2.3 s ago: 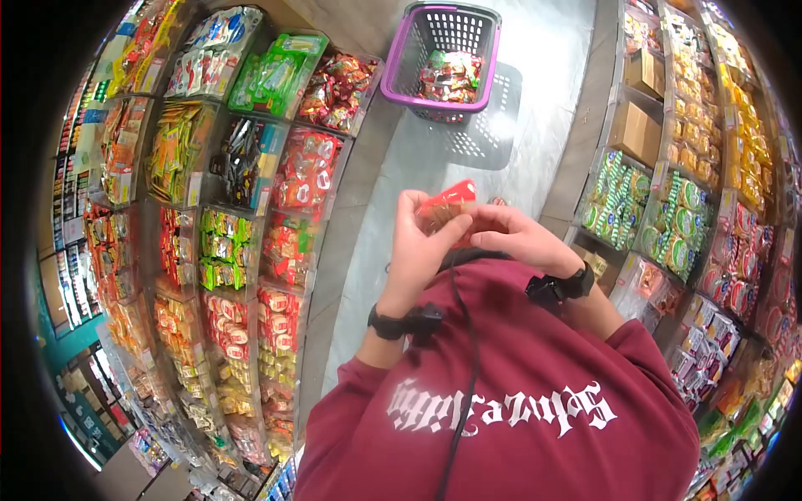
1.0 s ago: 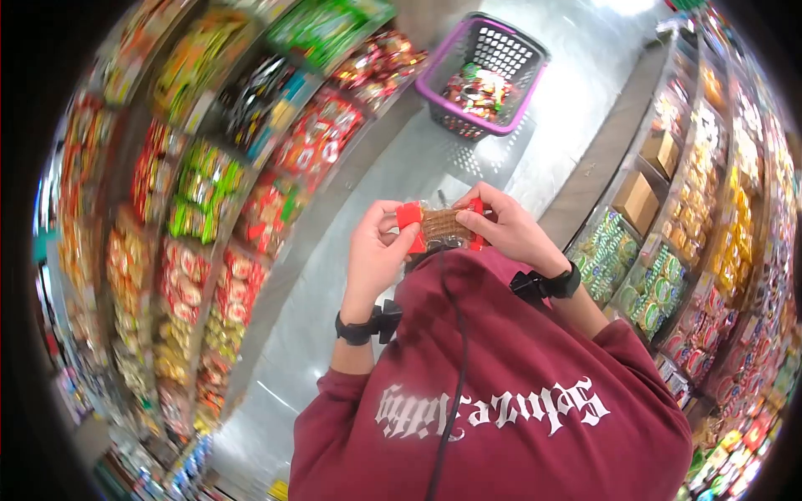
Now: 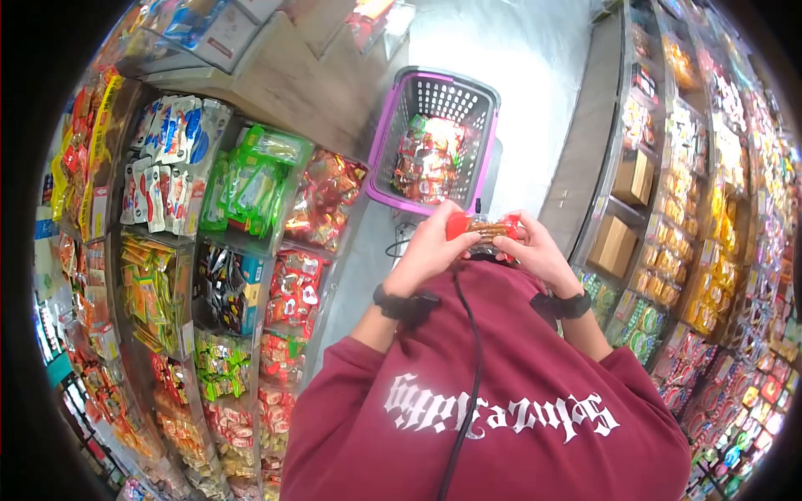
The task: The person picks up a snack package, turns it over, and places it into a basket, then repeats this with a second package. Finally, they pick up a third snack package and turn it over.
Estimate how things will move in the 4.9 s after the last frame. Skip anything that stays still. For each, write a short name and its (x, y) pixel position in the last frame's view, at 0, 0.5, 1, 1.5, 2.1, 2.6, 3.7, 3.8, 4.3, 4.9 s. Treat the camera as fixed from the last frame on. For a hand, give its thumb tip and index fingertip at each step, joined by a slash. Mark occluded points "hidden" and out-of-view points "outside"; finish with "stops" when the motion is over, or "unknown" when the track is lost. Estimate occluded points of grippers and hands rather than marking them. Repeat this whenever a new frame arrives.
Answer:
clear snack packet with red ends: (486, 228) (443, 157) hidden hidden hidden hidden hidden hidden hidden hidden
left hand: (474, 236)/(465, 218) (440, 174)/(438, 167) (453, 218)/(448, 211) (489, 280)/(482, 271) (430, 419)/(424, 412) (397, 428)/(391, 423) (274, 397)/(273, 392) (277, 387)/(275, 380) (292, 361)/(292, 353) (279, 388)/(274, 384)
right hand: (497, 239)/(498, 223) (489, 162)/(490, 149) (513, 150)/(507, 147) (513, 199)/(508, 197) (415, 381)/(411, 377) (343, 404)/(342, 399) (276, 369)/(278, 365) (274, 374)/(278, 371) (289, 360)/(288, 352) (282, 385)/(280, 379)

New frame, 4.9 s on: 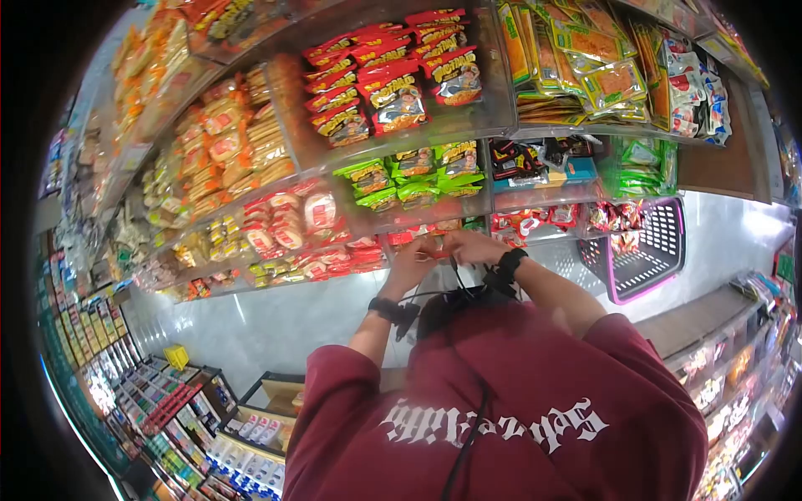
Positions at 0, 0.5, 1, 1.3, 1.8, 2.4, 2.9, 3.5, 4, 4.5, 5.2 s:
orange-red snack packet with blue logo: (439, 242) (430, 273) (408, 288) (392, 324) (446, 373) (555, 424) (516, 449) (467, 455) (540, 459) (596, 456) (591, 459)
left hand: (434, 261)/(432, 250) (424, 291)/(423, 276) (404, 317)/(386, 288) (375, 348)/(362, 319) (416, 395)/(423, 372) (534, 442)/(552, 431) (499, 458)/(508, 453) (454, 465)/(459, 458) (518, 469)/(534, 464) (577, 471)/(591, 466) (574, 472)/(587, 466)
right hand: (452, 265)/(446, 254) (447, 269)/(436, 260) (426, 321)/(424, 286) (413, 348)/(413, 314) (466, 376)/(467, 369) (563, 424)/(564, 417) (513, 461)/(529, 443) (466, 467)/(481, 451) (532, 469)/(550, 454) (586, 464)/(602, 448) (582, 468)/(598, 450)

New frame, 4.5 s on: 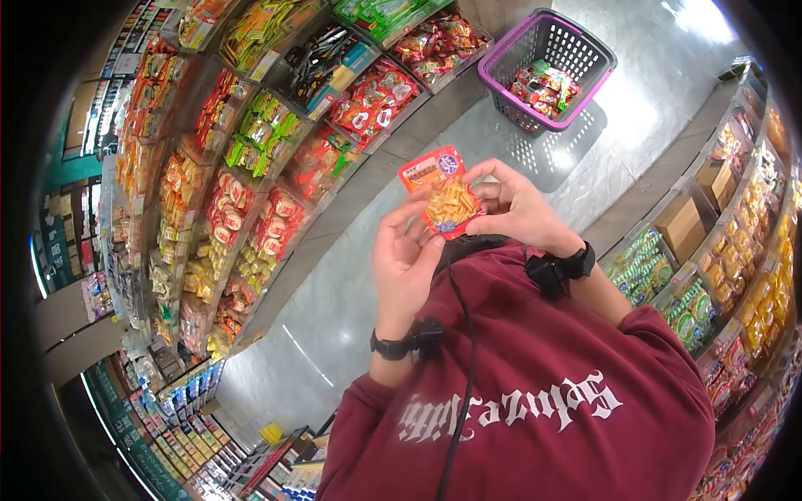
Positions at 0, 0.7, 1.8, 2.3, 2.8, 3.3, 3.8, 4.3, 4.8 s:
orange-red snack packet with blue logo: (442, 193) (438, 203) (339, 263) (405, 241) (442, 225) (400, 268) (426, 260) (560, 215) (588, 153)
left hand: (440, 240)/(421, 201) (431, 242)/(416, 206) (335, 280)/(315, 250) (402, 256)/(398, 226) (429, 234)/(432, 221) (380, 267)/(390, 265) (411, 269)/(422, 253) (544, 248)/(549, 216) (580, 180)/(582, 156)
right hand: (470, 230)/(462, 181) (464, 239)/(461, 191) (359, 289)/(354, 259) (431, 266)/(433, 243) (470, 229)/(462, 222) (423, 274)/(421, 271) (450, 264)/(449, 266) (581, 224)/(572, 223) (606, 166)/(596, 160)

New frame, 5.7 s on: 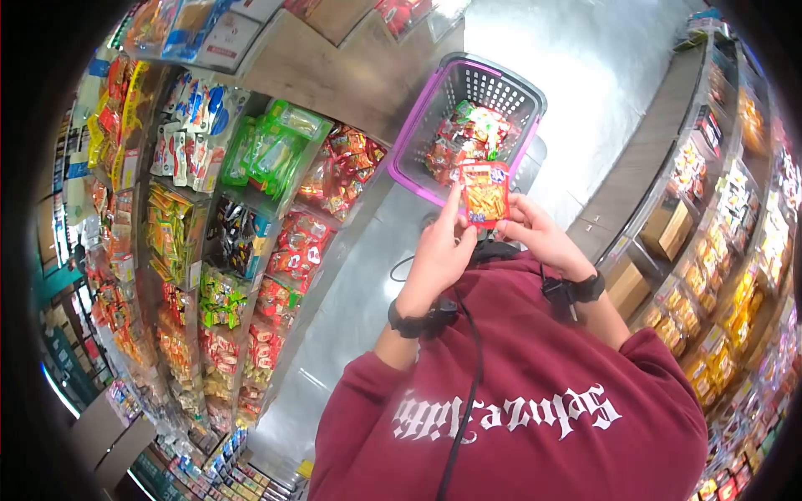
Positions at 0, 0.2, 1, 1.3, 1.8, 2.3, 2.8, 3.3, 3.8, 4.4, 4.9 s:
orange-red snack packet with blue logo: (485, 194) (495, 158) hidden hidden hidden hidden hidden hidden hidden hidden hidden
dark red foil snack pouch: hidden hidden hidden hidden hidden hidden hidden hidden (316, 198) (305, 328) (348, 342)
left hand: (474, 230)/(459, 188) (494, 190)/(474, 146) (431, 237)/(424, 215) (336, 300)/(331, 271) (302, 359)/(292, 342) (283, 319)/(275, 304) (283, 210)/(278, 204) (318, 206)/(318, 207) (300, 220)/(302, 215) (294, 343)/(297, 329) (335, 348)/(337, 335)
right hand: (500, 224)/(491, 201) (527, 175)/(516, 149) (499, 189)/(490, 184) (431, 238)/(429, 230) (348, 294)/(352, 285) (313, 224)/(319, 223) (322, 169)/(327, 167) (332, 163)/(336, 159) (329, 175)/(332, 178) (312, 320)/(307, 303) (359, 343)/(350, 322)

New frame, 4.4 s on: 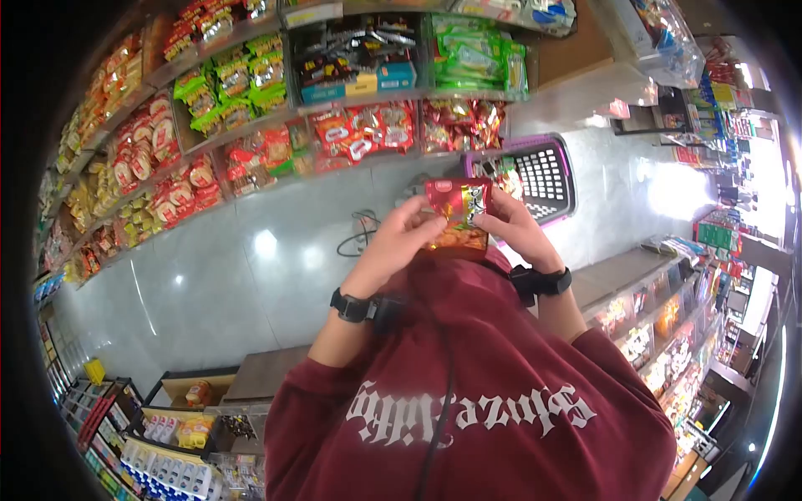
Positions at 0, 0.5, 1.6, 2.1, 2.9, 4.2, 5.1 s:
dark red foil snack pouch: (456, 217) (505, 267) (525, 321) (421, 330) (407, 143) (282, 286) (420, 329)
left hand: (439, 220)/(445, 208) (493, 264)/(501, 253) (523, 333)/(520, 320) (404, 335)/(410, 318) (390, 149)/(393, 134) (265, 292)/(281, 303) (401, 339)/(406, 327)
right hand: (477, 217)/(471, 196) (522, 276)/(515, 251) (539, 314)/(530, 307) (442, 324)/(432, 317) (421, 128)/(409, 130) (287, 274)/(291, 270) (426, 349)/(430, 318)

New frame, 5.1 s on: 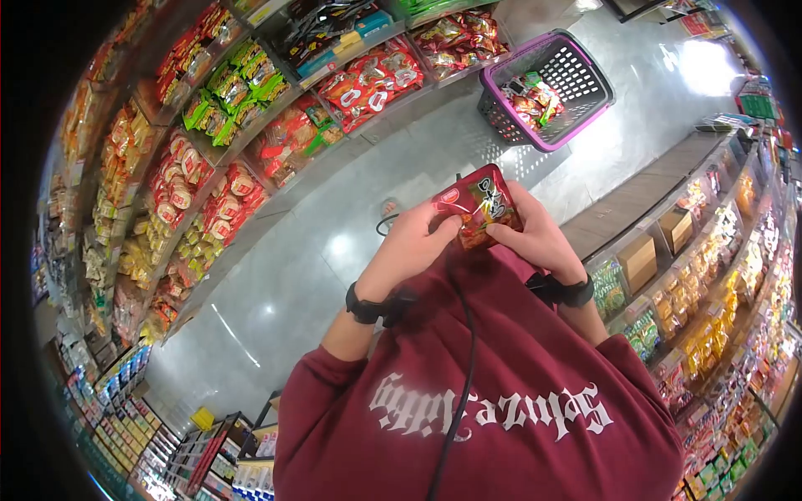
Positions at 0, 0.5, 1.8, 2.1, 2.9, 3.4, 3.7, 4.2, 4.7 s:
dark red foil snack pouch: (477, 207) (595, 203) (432, 203) (455, 209) (595, 229) (605, 241) (595, 219) (551, 137) (605, 91)
left hand: (459, 221)/(463, 210) (588, 218)/(578, 206) (417, 213)/(426, 202) (435, 215)/(446, 203) (590, 237)/(590, 223) (595, 241)/(609, 235) (588, 213)/(594, 205) (535, 132)/(527, 113) (599, 83)/(577, 67)
right hand: (491, 226)/(486, 193) (603, 219)/(599, 188) (439, 219)/(442, 192) (460, 223)/(467, 190) (602, 250)/(599, 227) (606, 241)/(606, 222) (600, 218)/(599, 200) (565, 165)/(559, 159) (622, 106)/(611, 97)

